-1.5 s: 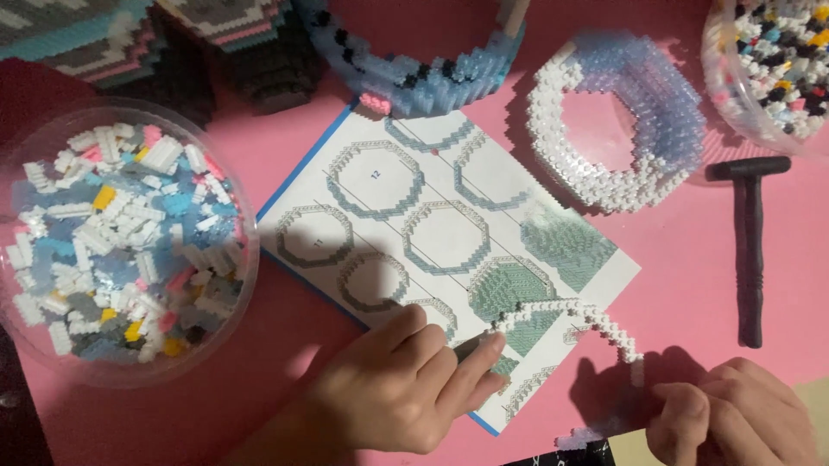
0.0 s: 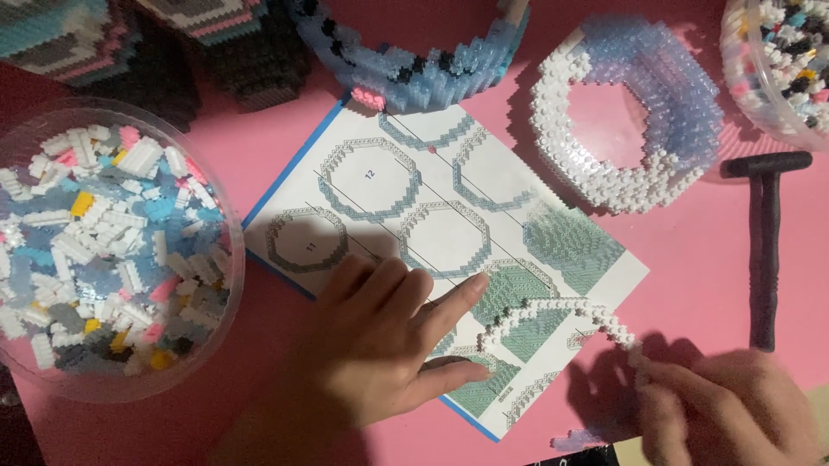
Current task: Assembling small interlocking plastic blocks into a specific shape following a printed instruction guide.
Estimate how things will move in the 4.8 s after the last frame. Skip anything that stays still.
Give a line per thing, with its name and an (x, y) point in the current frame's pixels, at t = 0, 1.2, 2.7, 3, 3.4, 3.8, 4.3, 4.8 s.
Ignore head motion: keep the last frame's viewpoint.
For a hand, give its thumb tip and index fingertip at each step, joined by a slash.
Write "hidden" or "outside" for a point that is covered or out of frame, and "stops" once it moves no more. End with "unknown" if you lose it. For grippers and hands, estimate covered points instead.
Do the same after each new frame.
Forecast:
curved white and lilac block strip: (601, 317) (581, 315) stops
left hand: (494, 372)/(478, 282) (484, 351)/(480, 284) (489, 361)/(460, 280) (489, 362)/(461, 279) (489, 362)/(465, 280) (488, 361)/(472, 284) (491, 361)/(464, 291) (490, 361)/(462, 297)
right hand: (625, 361)/(634, 365) (566, 446)/(546, 328) (550, 449)/(515, 333) (546, 450)/(511, 333) (535, 445)/(506, 333) (535, 443)/(508, 331) (533, 439)/(505, 332) (528, 431)/(500, 341)

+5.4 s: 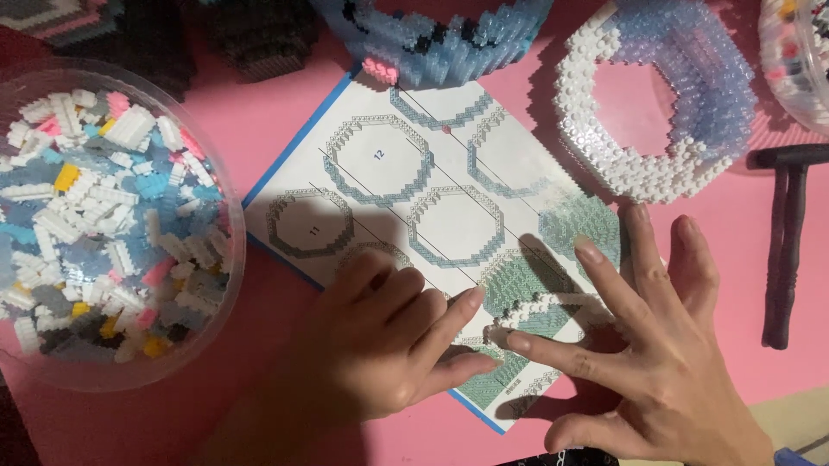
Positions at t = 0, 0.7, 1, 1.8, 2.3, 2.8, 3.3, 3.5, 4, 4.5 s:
curved white and lilac block strip: (595, 306) (578, 296) (583, 292) (601, 288) (611, 285) (611, 285) (611, 285) (576, 276) (545, 280) (518, 295)
long white block: hidden hidden hidden hidden hidden (523, 425) (491, 377) (463, 334) (470, 343) (469, 348)
left hand: (503, 360)/(474, 292) (474, 338)/(545, 336) (506, 354)/(507, 317) (454, 334)/(467, 334) outside/(489, 410) outside/(529, 435) (507, 394)/(491, 355) (478, 351)/(460, 323) (486, 367)/(468, 320) (482, 371)/(473, 322)
right hand: (548, 447)/(512, 336) (584, 324)/(582, 286) (597, 317)/(599, 282) (153, 258)/(187, 242) (592, 375)/(611, 366) (541, 398)/(573, 416) (548, 382)/(572, 364) (568, 339)/(598, 303) (499, 359)/(477, 312) (494, 353)/(477, 314)

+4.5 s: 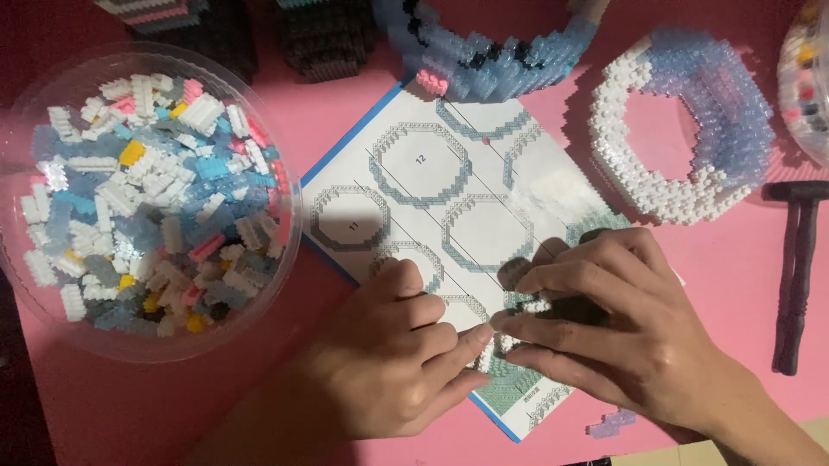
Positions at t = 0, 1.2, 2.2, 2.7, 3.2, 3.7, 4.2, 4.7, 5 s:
curved white and lilac block strip: (536, 307) (544, 303) (514, 308) (520, 315) (526, 318) (529, 316) (525, 309) (521, 308) (607, 296)
left hand: (498, 379)/(492, 329) (518, 368)/(468, 359) (511, 373)/(491, 338) (518, 370)/(474, 359) (519, 366)/(494, 350) (521, 366)/(506, 351) (524, 362)/(522, 351) (533, 365)/(531, 333) (539, 371)/(534, 330)
right hand: (514, 359)/(499, 320) (527, 355)/(507, 318) (521, 352)/(500, 315) (513, 347)/(510, 295) (513, 348)/(511, 297) (524, 357)/(514, 305) (530, 346)/(519, 311) (552, 324)/(526, 305) (644, 353)/(660, 318)

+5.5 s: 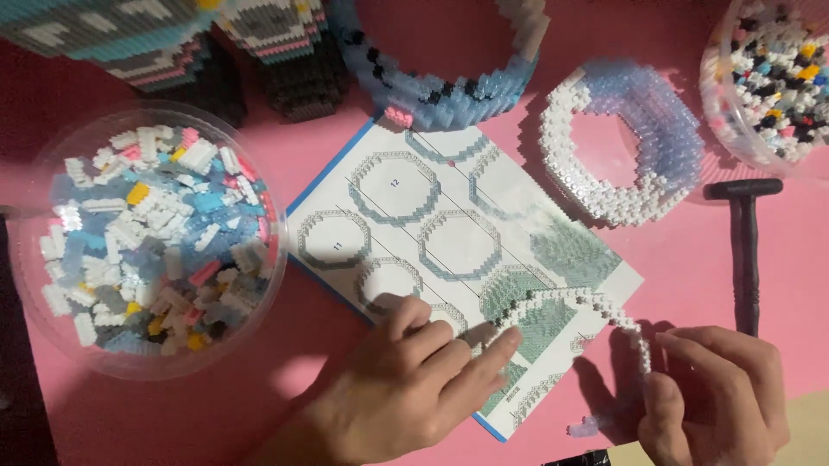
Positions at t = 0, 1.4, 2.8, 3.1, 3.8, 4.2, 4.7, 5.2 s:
curved white and lilac block strip: (606, 307) (626, 335) (621, 312) (604, 297) (591, 306) (591, 304) (585, 306) (579, 301)
left hand: (508, 373)/(515, 330) (519, 385)/(498, 347) (519, 374)/(499, 366) (516, 394)/(498, 364) (492, 390)/(500, 358) (482, 385)/(493, 355) (479, 364)/(486, 355) (475, 363)/(485, 353)
right hand: (665, 367)/(670, 338) outside (779, 88)/(777, 80) (812, 271)/(757, 277) (510, 397)/(513, 388) (499, 401)/(519, 378) (492, 405)/(504, 392) (484, 401)/(500, 394)

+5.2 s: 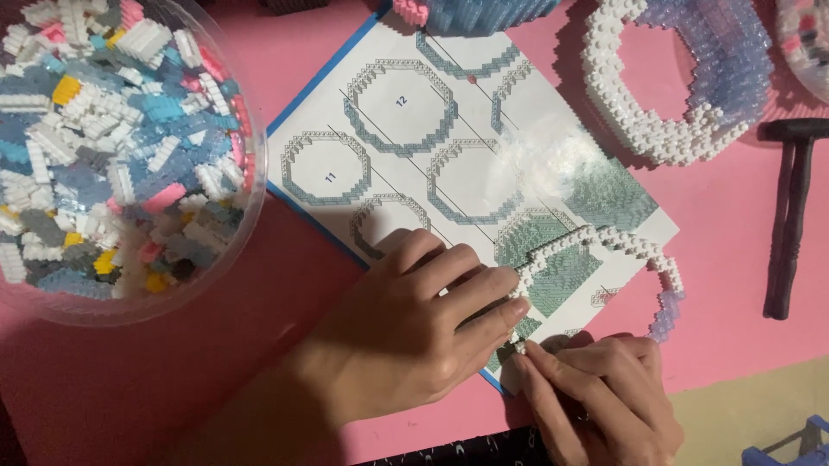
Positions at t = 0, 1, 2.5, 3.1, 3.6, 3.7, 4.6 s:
curved white and lilac block strip: (637, 245) (639, 249) (611, 237) (616, 233) (618, 247) (618, 248) (596, 400)
tiny white block: (521, 347) (518, 341) hidden hidden hidden hidden (536, 295)
left hand: (505, 314)/(517, 303) (511, 316)/(511, 307) (488, 262)/(493, 234) (484, 261)/(492, 232) (484, 255)/(493, 242) (485, 252)/(495, 240) (526, 298)/(526, 284)
right hand: (508, 355)/(527, 348) (517, 338)/(536, 370) (622, 239)/(643, 206) (618, 238)/(637, 212) (619, 250)/(650, 247) (617, 250)/(643, 245) (540, 317)/(538, 287)

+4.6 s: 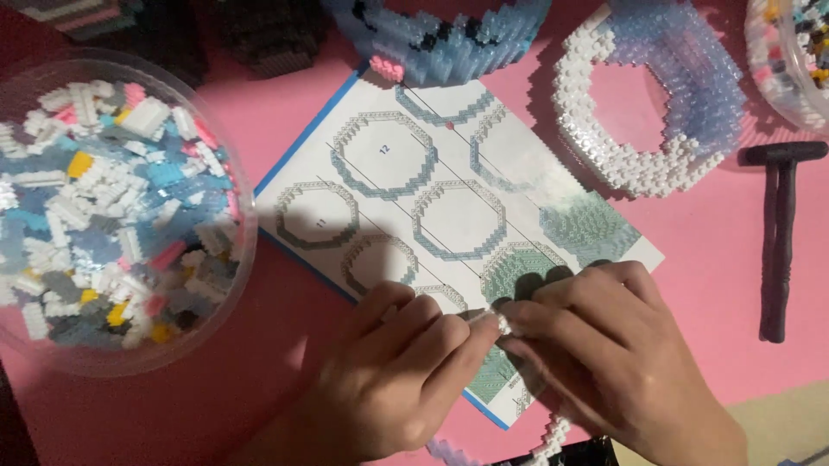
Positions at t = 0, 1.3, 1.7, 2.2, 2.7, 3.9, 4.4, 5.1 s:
curved white and lilac block strip: (557, 427) (566, 453) (552, 449) (585, 422) (551, 417) (537, 422) stops
tiny white block: (501, 324) (504, 346) (496, 327) (491, 325) (478, 329) (484, 354) stops
left hand: (486, 329)/(489, 315) (499, 367)/(490, 357) (478, 352)/(492, 364) (475, 348)/(495, 334) (465, 341)/(477, 380) (476, 342)/(475, 397) (472, 348)/(467, 411) (469, 343)/(456, 405)
right hand: (510, 343)/(508, 314) (523, 330)/(523, 346) (519, 317)/(518, 332) (547, 316)/(532, 306) (515, 353)/(516, 311) (508, 359)/(508, 334) (510, 366)/(509, 339) (502, 358)/(501, 336)

